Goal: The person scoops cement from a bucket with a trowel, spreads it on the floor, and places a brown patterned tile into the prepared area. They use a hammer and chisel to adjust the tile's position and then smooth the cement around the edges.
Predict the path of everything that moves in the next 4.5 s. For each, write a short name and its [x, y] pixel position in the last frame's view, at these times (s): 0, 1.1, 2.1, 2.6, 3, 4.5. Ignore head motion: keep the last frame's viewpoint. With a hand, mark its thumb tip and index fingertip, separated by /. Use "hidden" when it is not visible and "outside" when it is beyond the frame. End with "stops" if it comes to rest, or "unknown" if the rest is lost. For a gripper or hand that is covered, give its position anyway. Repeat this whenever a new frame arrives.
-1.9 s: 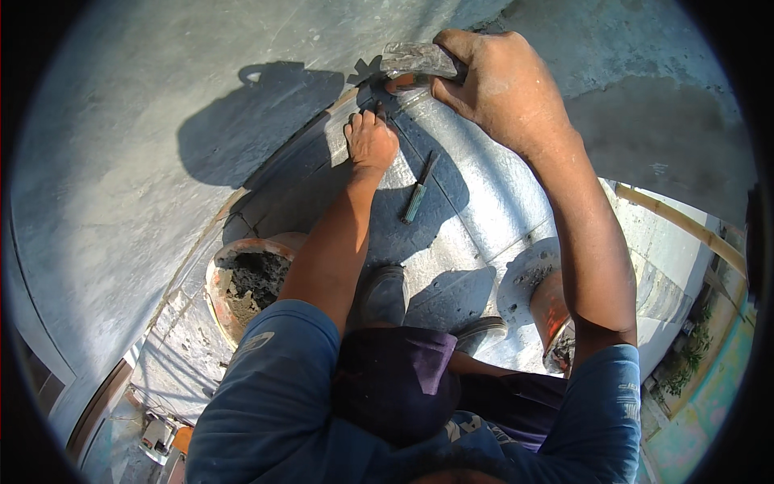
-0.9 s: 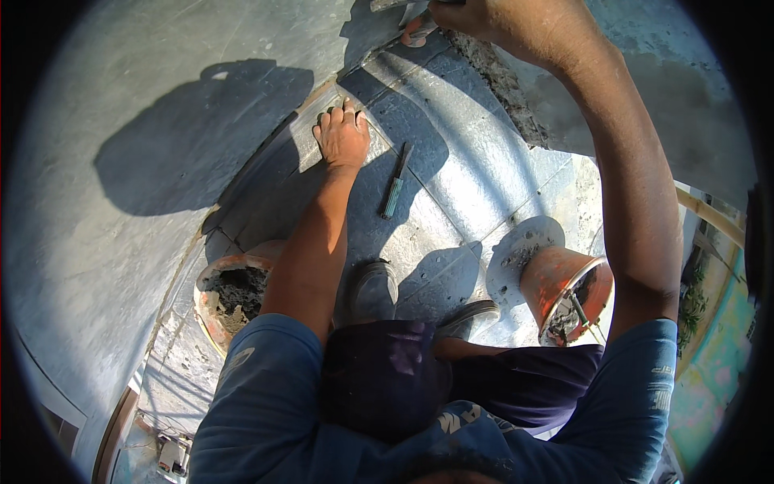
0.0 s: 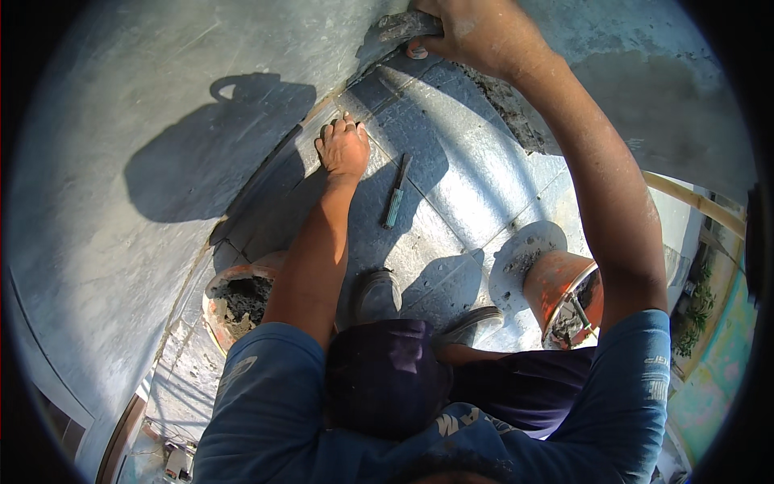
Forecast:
claw hammer with orange handle: [411, 30] [383, 38] [363, 76] [359, 78] [412, 33] [363, 53]
right hand: [437, 41]/[447, 23] [414, 32]/[423, 30] [396, 71]/[398, 62] [390, 71]/[387, 61] [447, 37]/[455, 16] [392, 46]/[399, 43]

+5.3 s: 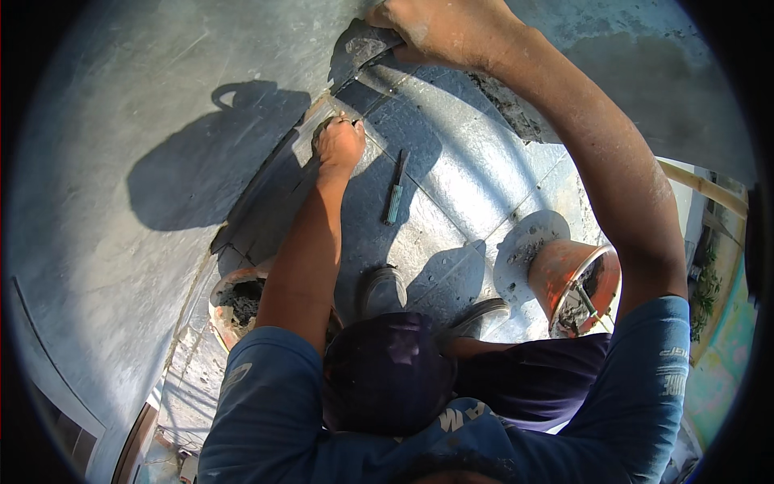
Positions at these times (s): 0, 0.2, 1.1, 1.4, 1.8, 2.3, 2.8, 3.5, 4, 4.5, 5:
claw hammer with orange handle: [373, 45] [368, 47] [364, 58] [393, 53] [386, 43] [358, 57] [404, 28] [397, 26] [411, 30] [509, 207] [440, 285]
left hand: [358, 121]/[342, 116] [361, 122]/[346, 117] [362, 127]/[348, 117] [363, 131]/[351, 114] [356, 126]/[344, 111] [356, 128]/[343, 115] [354, 124]/[343, 110] [354, 127]/[341, 110] [360, 126]/[348, 110] [373, 143]/[361, 134] [324, 250]/[313, 235]
right hand: [404, 34]/[415, 30] [397, 41]/[406, 34] [394, 58]/[401, 48] [413, 64]/[410, 42] [420, 53]/[432, 37] [387, 57]/[394, 40] [434, 28]/[439, 12] [429, 26]/[431, 16] [440, 41]/[445, 26] [531, 205]/[537, 177] [437, 264]/[432, 249]

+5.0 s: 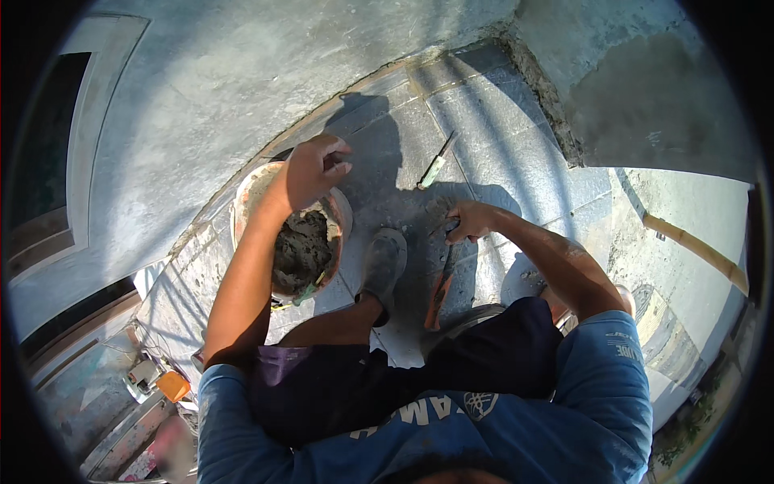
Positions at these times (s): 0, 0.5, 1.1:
claw hammer with orange handle: [445, 269] [433, 287] [430, 274]
crumpled dark rag: hidden [253, 313] [276, 298]
left hand: [349, 167]/[346, 155] [220, 314]/[226, 332] [259, 309]/[259, 299]
right hand: [449, 245]/[450, 233] [428, 246]/[427, 231] [431, 246]/[435, 226]

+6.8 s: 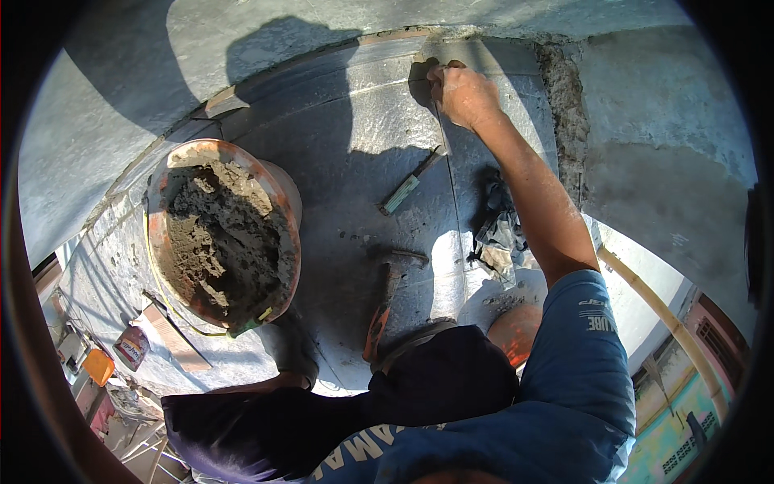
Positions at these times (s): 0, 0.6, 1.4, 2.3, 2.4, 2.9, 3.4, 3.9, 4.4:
claw hammer with orange handle: [388, 294] [399, 279] [612, 249] [514, 14] [518, 17] [559, 59] [529, 41] [512, 3] outside
right hand: [435, 93]/[430, 72] [392, 263]/[416, 228] [665, 267]/[677, 234] [546, 33]/[567, 15] [547, 33]/[572, 19] [597, 90]/[616, 83] [562, 60]/[588, 59] [557, 34]/outside [553, 29]/[551, 5]

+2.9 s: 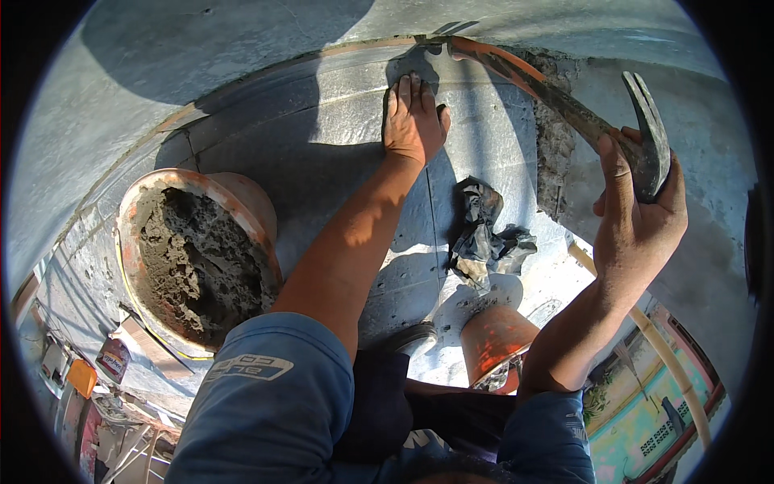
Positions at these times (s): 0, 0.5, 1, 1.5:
claw hammer with orange handle: [568, 106] [540, 82] [537, 44] [522, 38]
right hand: [598, 136]/[617, 126] [565, 96]/[591, 92] [566, 68]/[569, 28] [564, 63]/[569, 40]

